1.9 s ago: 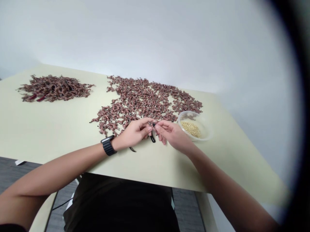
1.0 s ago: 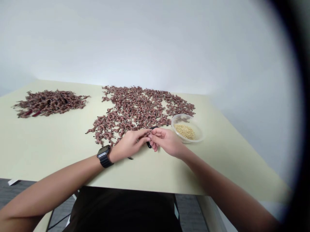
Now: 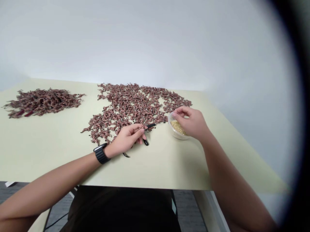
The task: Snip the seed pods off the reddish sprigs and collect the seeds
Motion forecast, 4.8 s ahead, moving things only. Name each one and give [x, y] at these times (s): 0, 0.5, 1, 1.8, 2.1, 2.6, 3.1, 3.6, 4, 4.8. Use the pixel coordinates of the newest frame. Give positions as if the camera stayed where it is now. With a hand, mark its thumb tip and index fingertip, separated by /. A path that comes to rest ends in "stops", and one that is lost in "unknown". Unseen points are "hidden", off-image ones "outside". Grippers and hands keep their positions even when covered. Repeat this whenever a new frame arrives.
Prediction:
left hand: [145, 130]/[147, 133] [149, 133]/[150, 139] [148, 133]/[149, 139] [147, 137]/[149, 140] [149, 135]/[150, 141] [147, 131]/[149, 137] [148, 132]/[150, 139] [146, 135]/[149, 137] [146, 137]/[151, 131] [147, 137]/[148, 141]
right hand: [174, 117]/[173, 118] [153, 129]/[154, 132] [153, 130]/[153, 133] [152, 130]/[150, 131] [153, 129]/[152, 131] [154, 129]/[152, 130] [150, 131]/[148, 133] [150, 131]/[150, 134] stops

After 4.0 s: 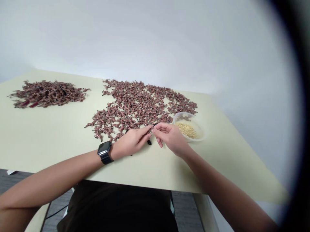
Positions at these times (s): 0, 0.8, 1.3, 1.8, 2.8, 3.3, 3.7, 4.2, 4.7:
left hand: [150, 136]/[155, 131] [152, 136]/[151, 141] [154, 135]/[153, 142] [154, 136]/[153, 143] [154, 135]/[153, 142] [154, 137]/[154, 141] [154, 138]/[151, 134] stops

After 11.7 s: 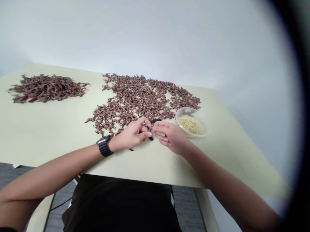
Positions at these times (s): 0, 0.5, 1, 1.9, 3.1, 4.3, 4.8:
right hand: [153, 128]/[156, 132] [154, 130]/[155, 134] [153, 128]/[156, 134] [155, 130]/[160, 137] [154, 134]/[158, 138] [153, 135]/[158, 139] [154, 130]/[159, 136]

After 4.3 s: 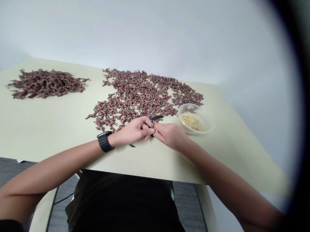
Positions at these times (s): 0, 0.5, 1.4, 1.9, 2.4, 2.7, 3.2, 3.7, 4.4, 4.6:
small reddish sprig: [153, 126] [152, 126] [153, 127] [153, 127] [151, 120] [138, 108] [146, 117] [148, 123] [148, 115] [148, 115]
left hand: [157, 130]/[153, 128] [154, 131]/[153, 126] [158, 131]/[153, 130] [156, 130]/[153, 128] [152, 122]/[150, 121] [142, 109]/[137, 108] [149, 118]/[138, 130] [155, 124]/[143, 133] [150, 116]/[150, 120] [150, 117]/[154, 116]
right hand: [154, 131]/[160, 135] [156, 127]/[160, 133] [154, 133]/[158, 136] [155, 127]/[157, 136] [154, 129]/[160, 133] [154, 130]/[157, 132] [169, 110]/[165, 118] [148, 130]/[156, 109] [157, 123]/[159, 120] [156, 126]/[157, 120]

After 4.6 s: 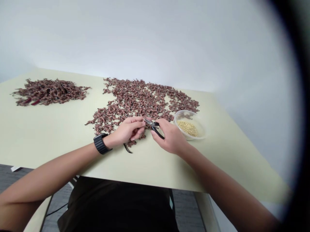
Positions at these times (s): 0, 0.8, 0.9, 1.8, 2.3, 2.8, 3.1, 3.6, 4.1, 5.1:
left hand: [147, 123]/[151, 122] [148, 123]/[151, 113] [148, 124]/[149, 110] [146, 123]/[153, 119] [149, 123]/[152, 119] [143, 125]/[148, 110] [137, 122]/[149, 111] [145, 121]/[150, 116] [146, 123]/[150, 116] [143, 120]/[149, 117]
right hand: [153, 131]/[154, 125] [152, 129]/[151, 131] [151, 129]/[150, 132] [154, 130]/[155, 124] [151, 130]/[153, 132] [151, 127]/[151, 135] [156, 123]/[155, 135] [155, 129]/[157, 128] [154, 129]/[156, 132] [155, 130]/[156, 128]

